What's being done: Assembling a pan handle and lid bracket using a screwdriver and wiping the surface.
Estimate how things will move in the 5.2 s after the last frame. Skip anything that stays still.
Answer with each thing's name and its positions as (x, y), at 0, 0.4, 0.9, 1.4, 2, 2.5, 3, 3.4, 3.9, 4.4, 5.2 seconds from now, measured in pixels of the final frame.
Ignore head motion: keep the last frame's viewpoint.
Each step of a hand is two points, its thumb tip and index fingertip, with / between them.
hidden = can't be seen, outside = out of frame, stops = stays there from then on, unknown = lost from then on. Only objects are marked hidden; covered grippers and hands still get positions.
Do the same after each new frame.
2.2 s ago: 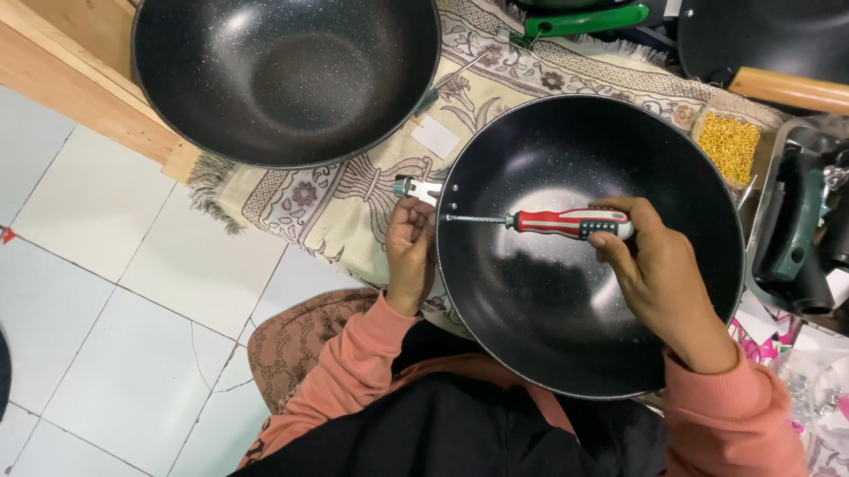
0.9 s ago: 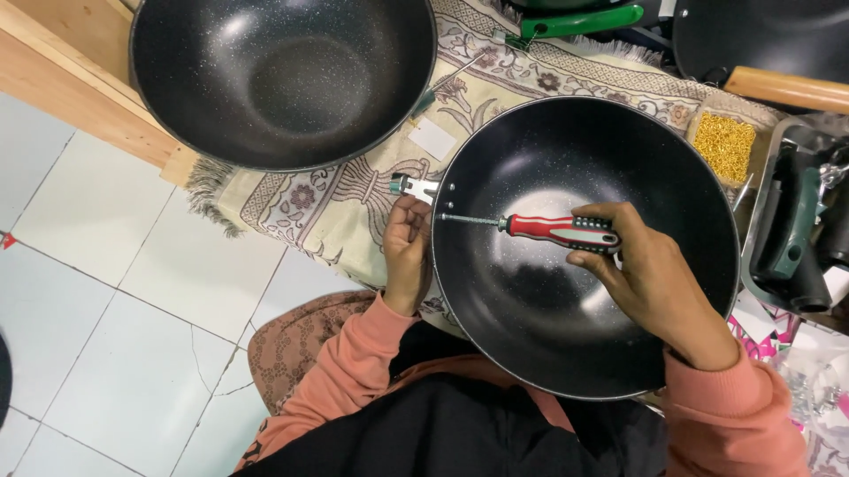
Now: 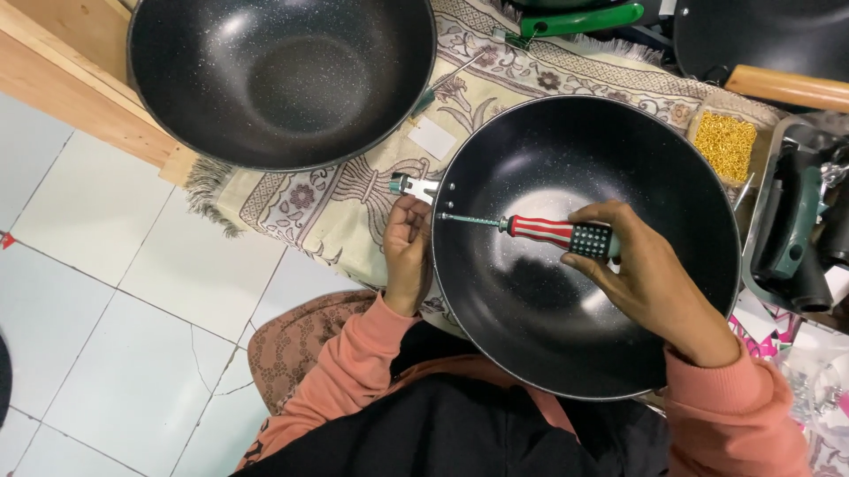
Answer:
black speckled wok with metal handle bracket: (586, 248) (586, 247) (586, 247) (580, 266) (599, 269) (587, 200) (587, 161) (586, 145) (586, 144) (593, 146) (583, 142)
stars-and-stripes screwdriver: (537, 231) (538, 231) (540, 228) (573, 250) outside outside outside (813, 250) (770, 255) outside (848, 245)
black tubular pan handle grip: hidden hidden hidden hidden hidden (778, 270) (778, 270) (778, 270) (778, 270) (778, 270) (763, 255)
left hand: (431, 217)/(420, 202) (431, 216)/(420, 204) (428, 212)/(420, 199) (421, 272)/(408, 248) (580, 413)/(599, 405) (616, 317)/(646, 319) (611, 287)/(644, 281) (609, 266)/(647, 262) (610, 264)/(644, 260) (611, 256)/(649, 257) (618, 319)/(625, 294)
right hand: (567, 262)/(575, 219) (574, 230)/(575, 241) (580, 252)/(587, 219) (607, 257)/(603, 240) outside outside (774, 273)/(821, 256) (706, 267)/(737, 256) (744, 289)/(774, 268) (835, 270)/outside (678, 269)/(728, 250)

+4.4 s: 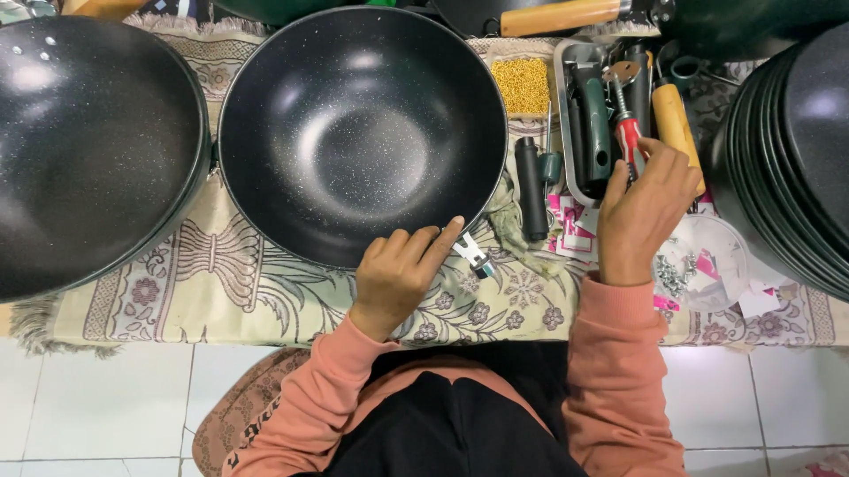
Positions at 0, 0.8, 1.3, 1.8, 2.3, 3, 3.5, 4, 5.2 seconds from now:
black tubular pan handle grip: (531, 189) (529, 181) (553, 199) (601, 258) (573, 284) (543, 296) (527, 289) (527, 284) (517, 300)
dark green end cap with long eye bolt: (550, 167) (550, 167) (550, 167) (550, 167) (550, 167) (550, 167) (550, 167) (550, 167) (536, 158)
left hand: (431, 229)/(458, 218) (465, 283)/(471, 255) (477, 263)/(484, 244) (482, 254)/(491, 233) (480, 245)/(493, 224) (481, 248)/(492, 227) (478, 249)/(490, 227) (469, 232)/(492, 221) (509, 278)/(523, 264)
right hand: (624, 162)/(641, 145) (517, 212)/(544, 179) (589, 225)/(575, 198) (617, 274)/(600, 250) (588, 311)/(598, 277) (552, 323)/(575, 304) (533, 316)/(557, 293) (533, 305)/(560, 288) (536, 149)/(552, 148)

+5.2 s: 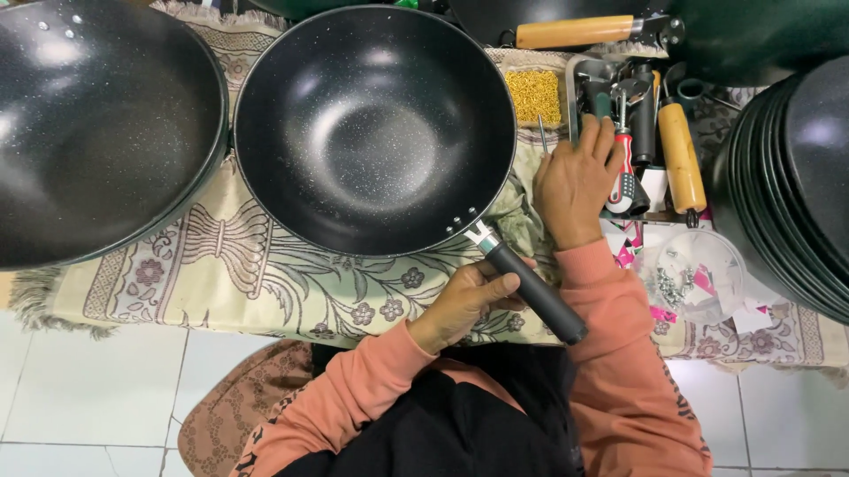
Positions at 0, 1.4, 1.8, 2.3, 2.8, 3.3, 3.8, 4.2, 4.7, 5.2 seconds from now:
black tubular pan handle grip: (536, 293) (535, 285) (531, 283) (530, 283) (542, 284) (558, 266) (557, 267) stops
dark green end cap with long eye bolt: (548, 166) (584, 263) (588, 299) (592, 295) (668, 366) (679, 376) (623, 328) (615, 321) stops
left hand: (521, 278)/(533, 266) (553, 269)/(557, 241) (548, 231)/(557, 231) (545, 230)/(555, 231) (564, 323)/(576, 292) (584, 299)/(595, 273) (585, 297)/(595, 269) (583, 299)/(593, 267) (599, 324)/(603, 278) (599, 323)/(603, 282)
right hand: (548, 157)/(563, 157) (582, 252)/(575, 255) (591, 308)/(601, 275) (627, 308)/(617, 284) (708, 381)/(701, 361) (728, 396)/(718, 378) (674, 349)/(665, 330) (664, 345)/(658, 324) (640, 343)/(649, 332) (633, 342)/(648, 338)

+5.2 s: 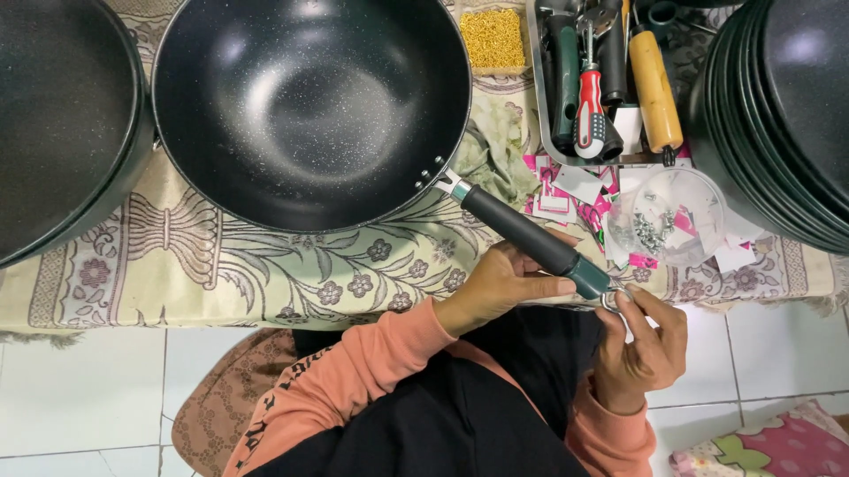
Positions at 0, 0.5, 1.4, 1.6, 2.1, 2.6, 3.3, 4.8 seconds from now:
right hand: (607, 304)/(621, 298) (616, 315)/(613, 299) (615, 303)/(616, 292) (626, 310)/(627, 289) (628, 306)/(631, 286) (626, 306)/(641, 286) (614, 309)/(633, 302) (589, 315)/(638, 288)

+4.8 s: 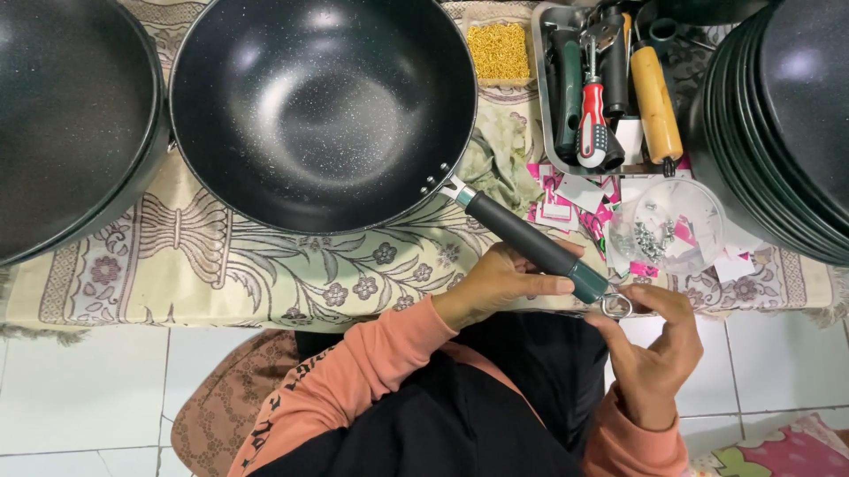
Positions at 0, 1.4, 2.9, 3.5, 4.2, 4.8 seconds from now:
left hand: (569, 289)/(578, 255) (564, 289)/(562, 246) stops
right hand: (590, 318)/(637, 292) (613, 313)/(613, 299) (594, 313)/(611, 312) (608, 305)/(625, 303) (644, 298)/(629, 287) (622, 309)/(636, 301)

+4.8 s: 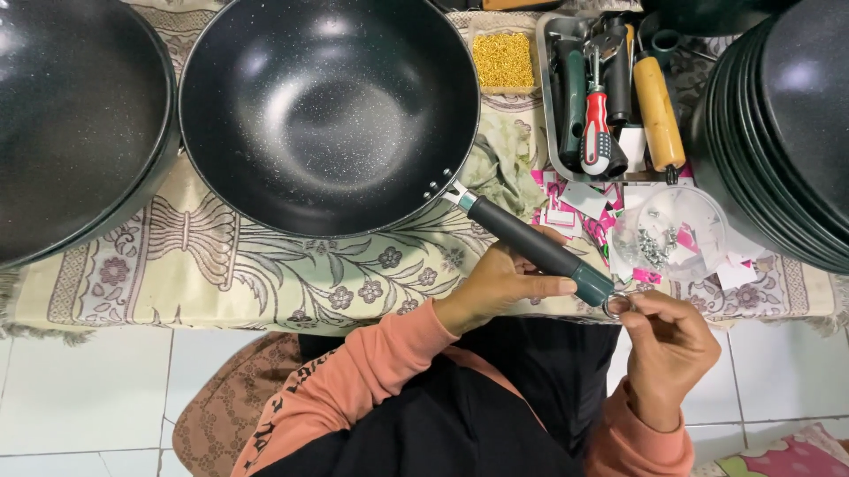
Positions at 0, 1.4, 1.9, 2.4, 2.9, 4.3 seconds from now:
left hand: (570, 288)/(565, 246) (489, 217)/(505, 209) (575, 292)/(582, 260) stops
right hand: (624, 311)/(638, 303) (626, 294)/(614, 310) (630, 291)/(611, 308) (604, 312)/(618, 300) (590, 325)/(629, 294) (630, 283)/(600, 329)

